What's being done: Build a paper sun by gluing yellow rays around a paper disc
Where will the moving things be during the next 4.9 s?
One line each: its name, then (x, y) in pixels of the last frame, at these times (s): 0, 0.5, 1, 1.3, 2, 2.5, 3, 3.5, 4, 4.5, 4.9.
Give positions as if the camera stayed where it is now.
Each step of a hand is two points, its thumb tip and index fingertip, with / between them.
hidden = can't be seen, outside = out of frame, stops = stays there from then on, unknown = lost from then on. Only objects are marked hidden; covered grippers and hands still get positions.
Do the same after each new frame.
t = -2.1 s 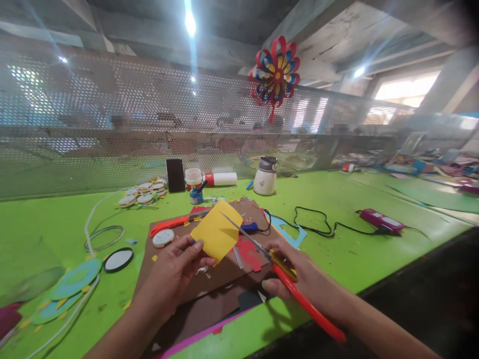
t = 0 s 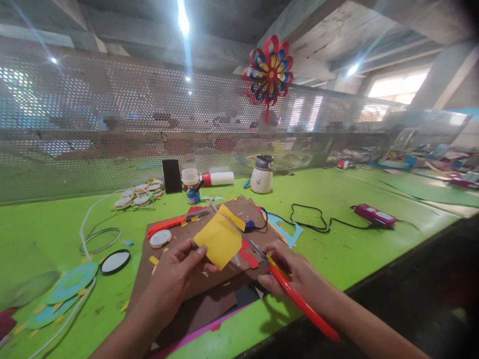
large scissors with red and yellow handles: (272, 266) (272, 266) (272, 267) (271, 267) (267, 264) (273, 248) (277, 247) (278, 250) (250, 226) (241, 223) (239, 223)
yellow paper sheet: (219, 237) (219, 238) (220, 240) (222, 244) (192, 243) (195, 231) (198, 230) (197, 228) (196, 227) stops
small yellow paper strip (ray): hidden hidden hidden hidden (217, 243) (217, 243) (217, 243) (220, 231) (206, 217) (222, 238) (216, 238)
left hand: (211, 246)/(212, 248) (210, 247)/(211, 249) (211, 249)/(214, 247) (213, 250)/(216, 252) (186, 242)/(182, 250) (191, 230)/(189, 219) (197, 230)/(196, 226) (215, 234)/(211, 234) (208, 217)/(206, 226) (222, 238)/(216, 255) (220, 235)/(215, 243)
right hand: (257, 280)/(261, 262) (257, 278)/(262, 265) (258, 277)/(261, 266) (255, 275)/(259, 266) (253, 271)/(259, 263) (266, 253)/(267, 245) (270, 254)/(270, 243) (275, 257)/(271, 245) (234, 231)/(235, 221) (224, 228)/(225, 214) (224, 226)/(225, 220)

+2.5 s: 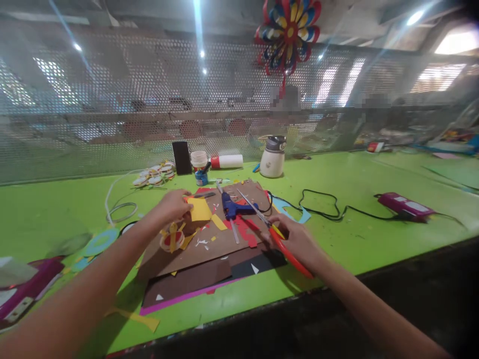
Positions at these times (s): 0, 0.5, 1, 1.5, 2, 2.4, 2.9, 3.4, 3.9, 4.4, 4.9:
large scissors with red and yellow handles: (272, 230) (277, 230) (278, 233) (245, 206) (236, 203) (234, 203) (223, 228) (220, 230) (222, 232) (225, 233) (227, 226)
small yellow paper strip (ray): (219, 221) (219, 221) (221, 211) (203, 196) (217, 216) (212, 216) (188, 196) (190, 198) (191, 199) (190, 200) (185, 199)
left hand: (194, 208)/(193, 198) (200, 208)/(200, 205) (216, 214)/(212, 213) (205, 196)/(204, 204) (217, 216)/(211, 231) (215, 214)/(212, 221) (192, 195)/(194, 200) (193, 195)/(194, 205) (193, 197)/(199, 198) (193, 196)/(199, 199) (192, 195)/(194, 202)
right hand: (264, 234)/(267, 227) (268, 235)/(270, 225) (273, 239)/(271, 228) (227, 210)/(232, 201) (218, 207)/(221, 194) (218, 205)/(222, 199) (209, 231)/(204, 226) (207, 232)/(203, 229) (207, 233)/(208, 232) (209, 236)/(211, 235) (213, 226)/(214, 228)

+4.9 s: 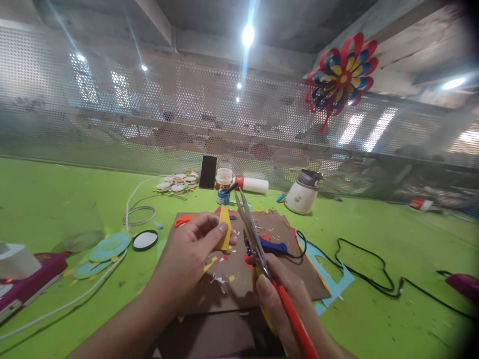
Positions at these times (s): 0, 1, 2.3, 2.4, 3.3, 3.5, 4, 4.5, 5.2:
large scissors with red and yellow handles: (268, 277) (302, 265) (262, 293) (261, 293) (262, 293) (262, 293) (271, 279) (287, 260) (287, 257)
small yellow paper strip (ray): (225, 228) (255, 257) (214, 215) (213, 216) (213, 215) (213, 216) (218, 220) (261, 291) (254, 260)
left hand: (234, 225)/(231, 234) (259, 259)/(256, 260) (221, 213)/(214, 223) (221, 213)/(214, 224) (222, 215)/(217, 223) (220, 214)/(218, 225) (225, 218)/(225, 226) (266, 276)/(263, 295) (262, 262)/(256, 273)
right hand: (254, 276)/(246, 273) (277, 263)/(278, 241) (240, 302)/(241, 276) (240, 302)/(241, 278) (241, 301)/(243, 284) (241, 301)/(242, 287) (254, 277)/(249, 269) (264, 264)/(261, 245) (266, 255)/(262, 242)

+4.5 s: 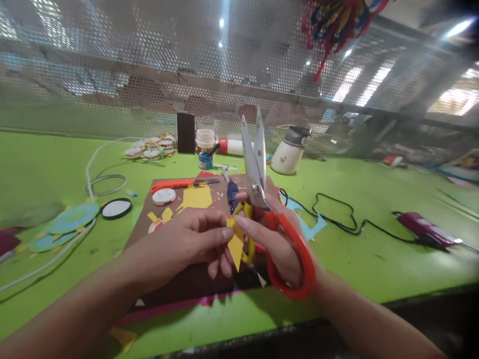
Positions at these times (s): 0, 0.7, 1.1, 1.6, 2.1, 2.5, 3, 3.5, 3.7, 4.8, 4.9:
large scissors with red and yellow handles: (263, 211) (263, 209) (236, 240) (232, 240) (233, 240) (233, 240) (236, 241) (239, 241) (247, 232) (260, 218) (261, 218)
small yellow paper strip (ray): (235, 242) (229, 216) (194, 179) (196, 181) (196, 181) (195, 182) (195, 183) (195, 184) (200, 190) (230, 215) (230, 214)
left hand: (240, 228)/(238, 246) (237, 216)/(231, 227) (198, 181)/(200, 187) (203, 183)/(203, 191) (203, 182)/(203, 191) (202, 182)/(202, 193) (200, 183)/(203, 192) (202, 181)/(203, 194) (206, 191)/(204, 200) (233, 215)/(231, 219) (235, 215)/(232, 217)
right hand: (239, 218)/(237, 201) (241, 209)/(238, 198) (218, 252)/(213, 239) (216, 248)/(209, 234) (217, 248)/(207, 230) (217, 248)/(209, 234) (218, 248)/(213, 236) (219, 249)/(218, 240) (228, 232)/(226, 229) (235, 223)/(235, 204) (236, 223)/(236, 203)

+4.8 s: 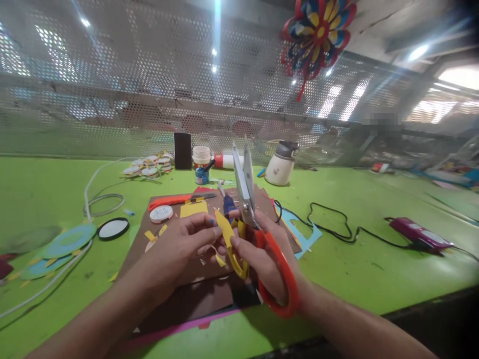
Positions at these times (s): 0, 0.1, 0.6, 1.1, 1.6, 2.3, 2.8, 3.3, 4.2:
large scissors with red and yellow handles: (254, 231) (255, 231) (238, 240) (217, 262) (211, 264) (214, 264) (213, 265) (213, 266) (250, 221)
small yellow paper strip (ray): (225, 229) (225, 229) (203, 206) (178, 192) (180, 194) (178, 195) (177, 196) (178, 196) (184, 198)
left hand: (228, 229)/(226, 233) (230, 229)/(227, 232) (208, 207)/(207, 210) (180, 190)/(179, 199) (186, 193)/(185, 201) (185, 194)/(186, 200) (184, 193)/(187, 199) (182, 194)/(183, 201) (187, 197)/(187, 204)
right hand: (230, 238)/(230, 219) (231, 237)/(231, 218) (222, 243)/(222, 233) (213, 278)/(209, 241) (211, 276)/(207, 253) (212, 277)/(207, 247) (212, 272)/(209, 257) (211, 277)/(206, 254) (239, 218)/(240, 207)

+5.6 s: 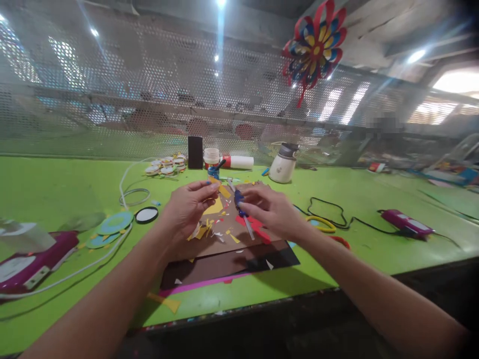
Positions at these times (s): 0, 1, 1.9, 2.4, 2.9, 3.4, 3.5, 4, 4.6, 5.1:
small yellow paper strip (ray): (224, 191) (229, 190) (206, 233) (213, 225) (217, 219) (216, 219) (217, 215) (208, 230) stops
red and white paper disc with yellow rays: (196, 229) (196, 229) (189, 229) (193, 217) (202, 210) (199, 208) (199, 209) (207, 212) stops
left hand: (221, 186)/(216, 185) (231, 195)/(226, 199) (182, 227)/(175, 234) (182, 222)/(180, 224) (199, 209)/(193, 207) (198, 206)/(194, 206) (197, 206)/(193, 206) (207, 212)/(202, 209) (212, 216)/(209, 212) (215, 216)/(210, 214)
right hand: (243, 203)/(241, 199) (229, 188)/(232, 193) (204, 232)/(211, 235) (213, 218)/(219, 219) (216, 216)/(222, 218) (217, 212)/(223, 216) (217, 211)/(223, 215) (206, 226)/(217, 231) (204, 230)/(221, 232) (203, 228)/(219, 232)

